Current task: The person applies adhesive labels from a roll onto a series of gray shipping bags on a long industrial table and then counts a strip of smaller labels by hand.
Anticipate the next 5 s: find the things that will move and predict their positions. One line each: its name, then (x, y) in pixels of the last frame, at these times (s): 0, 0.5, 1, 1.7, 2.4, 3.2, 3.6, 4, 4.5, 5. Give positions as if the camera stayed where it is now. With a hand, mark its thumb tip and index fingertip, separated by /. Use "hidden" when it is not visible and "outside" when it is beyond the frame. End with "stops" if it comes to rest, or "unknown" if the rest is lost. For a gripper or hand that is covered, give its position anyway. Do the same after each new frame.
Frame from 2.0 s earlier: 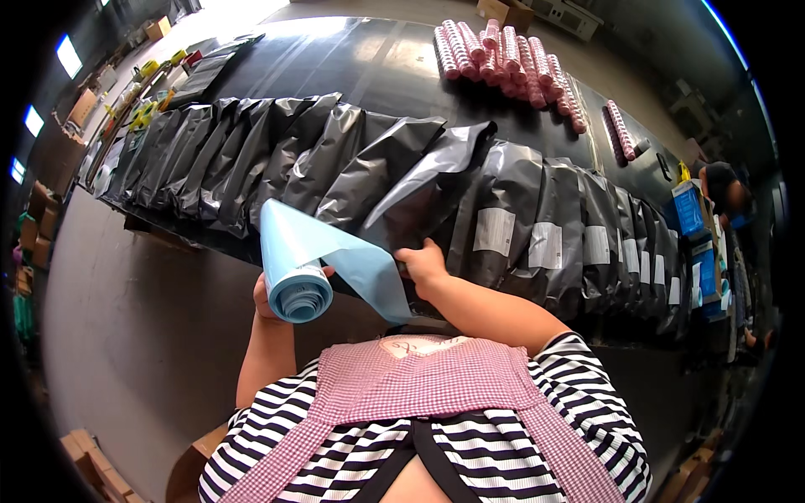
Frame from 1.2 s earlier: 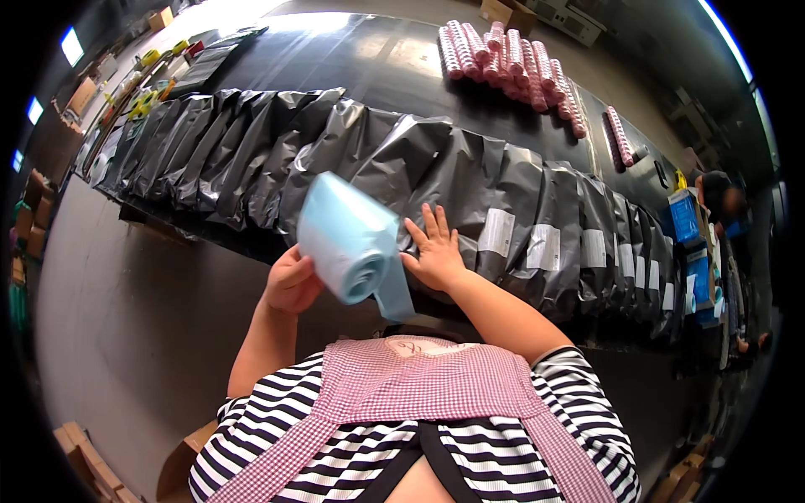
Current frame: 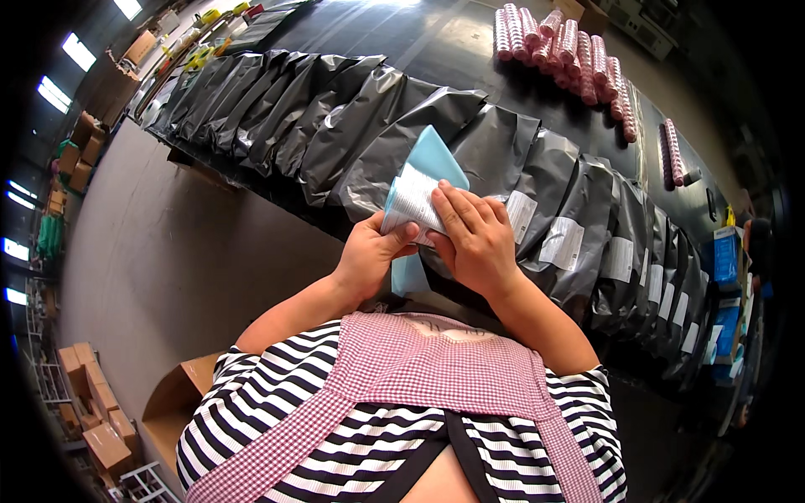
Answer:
label roll with blue backing: (418, 211) (404, 218) (346, 172) (354, 175) (374, 181) (346, 164) (341, 205) (219, 188) (143, 143) (379, 246)
white printed label: hidden hidden hidden hidden hidden (290, 135) (285, 168) (499, 166) (450, 155) (438, 85)
left hand: (411, 225)/(417, 219) (393, 236)/(398, 223) (327, 173)/(351, 164) (331, 175)/(354, 173) (344, 153)/(367, 166) (332, 186)/(350, 186) (322, 221)/(331, 215) (199, 208)/(226, 189) (147, 157)/(156, 142) (353, 255)/(363, 243)
right hand: (435, 233)/(437, 197) (487, 179)/(486, 191) (468, 202)/(472, 184) (455, 248)/(466, 239) (385, 203)/(376, 184) (338, 199)/(342, 163) (348, 202)/(355, 195) (518, 186)/(492, 170) (491, 158)/(488, 173) (485, 110)/(450, 102)

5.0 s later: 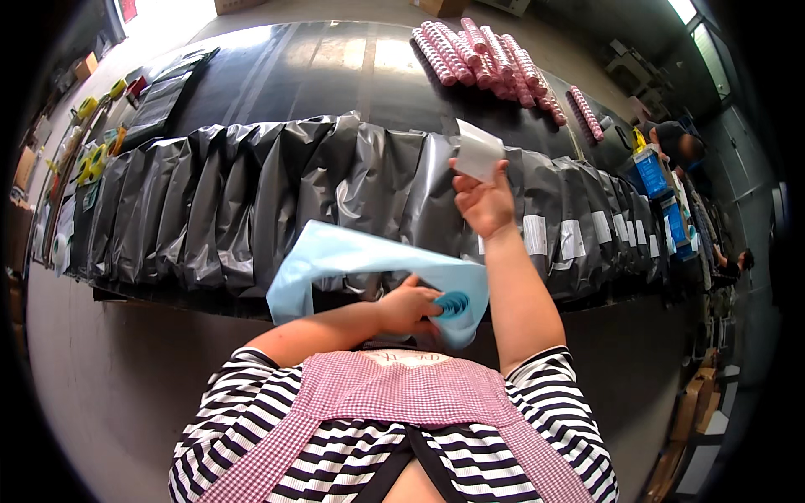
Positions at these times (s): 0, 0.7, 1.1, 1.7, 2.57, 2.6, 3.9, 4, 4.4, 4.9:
label roll with blue backing: (453, 314) (368, 264) (287, 212) (295, 228) (302, 216) (302, 218) (325, 259) (323, 260) (329, 260) (340, 276)
white printed label: (478, 151) (507, 176) (446, 216) stops
left hand: (433, 335)/(433, 320) (354, 286)/(362, 276) (268, 244)/(281, 224) (278, 256)/(288, 239) (278, 250)/(292, 235) (279, 250)/(292, 237) (320, 282)/(327, 281) (317, 281)/(323, 280) (328, 296)/(333, 290) (328, 305)/(335, 293)
right hand: (510, 162)/(469, 159) (527, 184)/(510, 182) (434, 247)/(440, 222) (434, 252)/(433, 232) (389, 253)/(401, 214) (386, 253)/(399, 213) (337, 293)/(336, 243) (343, 295)/(335, 253) (346, 295)/(340, 274) (357, 256)/(361, 257)

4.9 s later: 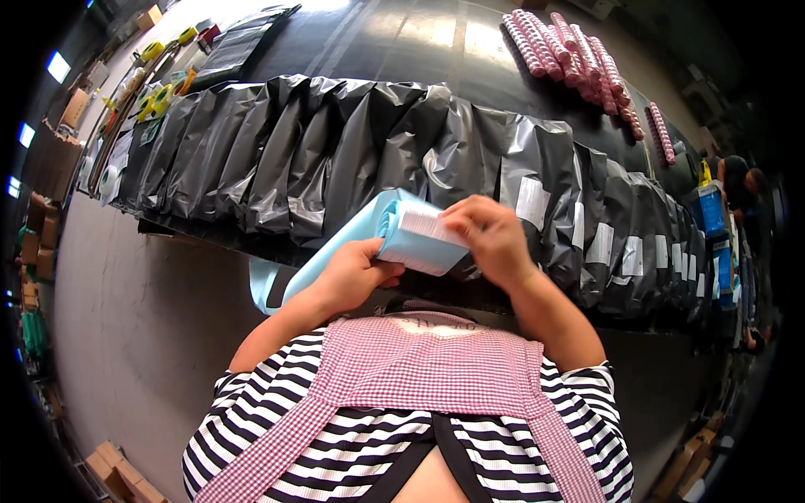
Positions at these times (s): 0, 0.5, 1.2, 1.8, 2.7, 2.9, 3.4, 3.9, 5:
label roll with blue backing: (419, 241) (349, 182) (379, 185) (380, 176) (338, 223) (343, 219) (360, 226) (338, 252) (392, 202)
white printed label: (430, 224) (532, 144) (466, 190) stops
white printed label: hidden hidden hidden hidden hidden hidden (357, 214) (434, 133) (467, 104)
left hand: (401, 268)/(410, 258) (337, 218)/(349, 204) (359, 206)/(375, 192) (353, 201)/(379, 184) (314, 222)/(327, 216) (320, 225)/(339, 218) (363, 258)/(367, 240) (316, 277)/(329, 263) (366, 219)/(378, 216)
right hand: (446, 224)/(447, 226) (559, 148)/(544, 150) (457, 217)/(468, 197) (438, 201)/(453, 169) (408, 226)/(399, 201) (365, 261)/(338, 246) (377, 242)/(375, 210) (475, 113)/(460, 125) (503, 114)/(486, 112)

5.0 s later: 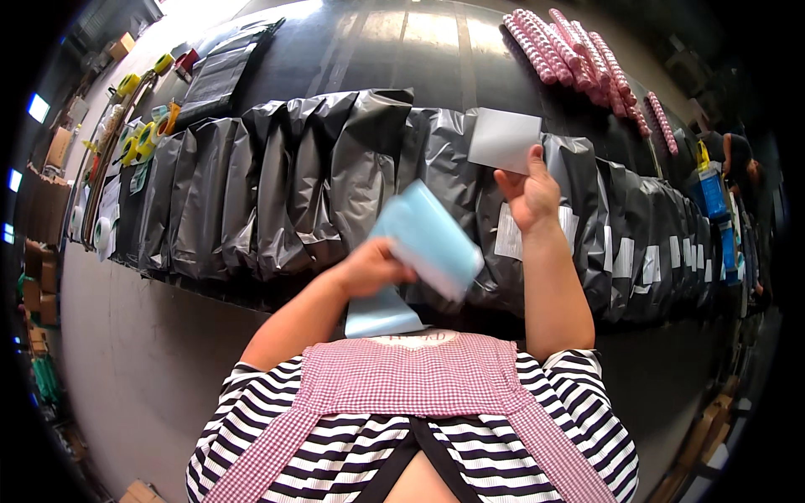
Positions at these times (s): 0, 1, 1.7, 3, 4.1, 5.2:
label roll with blue backing: (434, 251) (448, 315) (356, 271) (331, 273) (394, 274) (398, 290)
white printed label: (504, 140) (430, 215) stops
white printed label: hidden hidden hidden (333, 261) (371, 107) (364, 187)
left hand: (410, 273)/(420, 267) (436, 339)/(437, 335) (339, 257)/(357, 254) (329, 307)/(335, 291) (374, 301)/(373, 292) (381, 315)/(373, 307)
right hand: (540, 148)/(520, 145) (436, 264)/(437, 253) (394, 302)/(376, 287) (335, 307)/(332, 257) (382, 102)/(349, 133) (368, 211)/(367, 187)

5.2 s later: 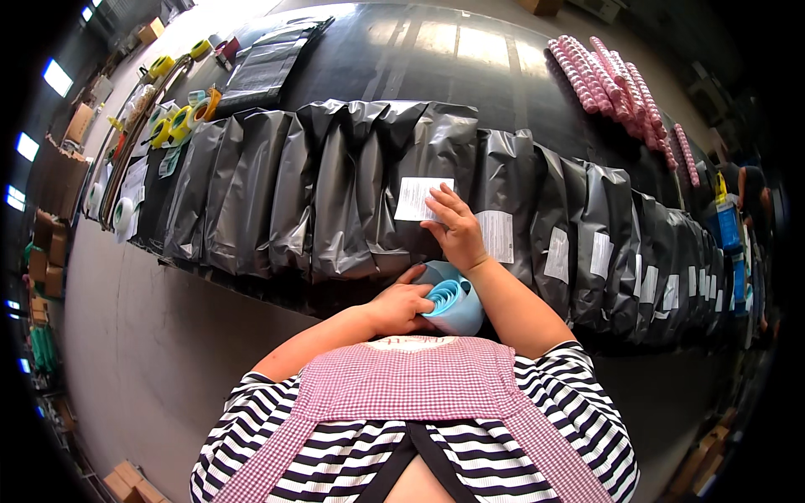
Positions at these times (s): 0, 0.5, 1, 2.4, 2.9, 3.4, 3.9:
label roll with blue backing: (449, 303) (449, 302) (445, 305) (346, 281) (378, 283) (318, 265) (363, 278)
white printed label: hidden hidden hidden (337, 261) (444, 140) (336, 177) (405, 108)
gray shipping bag: (379, 189) (379, 189) (379, 189) (379, 189) (379, 189) (381, 165) (374, 182)
left hand: (430, 327)/(424, 319) (425, 325)/(422, 317) (423, 322)/(425, 315) (341, 310)/(343, 291) (363, 316)/(373, 300) (299, 281)/(307, 268) (341, 300)/(346, 289)
right hand: (426, 223)/(429, 200) (424, 239)/(424, 230) (402, 237)/(401, 202) (365, 284)/(362, 275) (428, 150)/(402, 156) (352, 166)/(352, 174) (423, 109)/(419, 122)

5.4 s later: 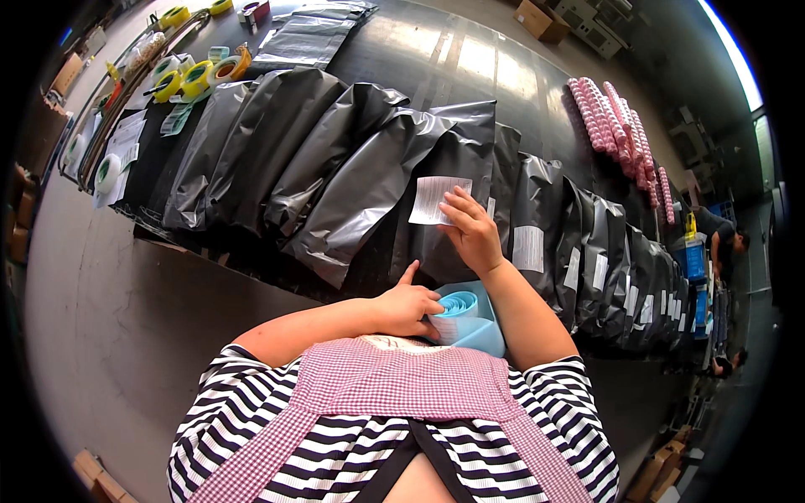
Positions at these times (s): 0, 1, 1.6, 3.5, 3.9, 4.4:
label roll with blue backing: (455, 316) (446, 311) (420, 277) (300, 285) (323, 301) (345, 292)
white printed label: hidden hidden hidden (294, 261) (521, 133) (406, 142)
left hand: (433, 337)/(434, 321) (431, 339)/(431, 318) (406, 297)/(413, 284) (297, 322)/(302, 301) (306, 326)/(315, 311) (320, 308)/(325, 299)
right hand: (443, 226)/(443, 207) (416, 239)/(416, 220) (539, 205)/(540, 182) (310, 295)/(307, 260) (549, 150)/(529, 150) (430, 131)/(416, 146)

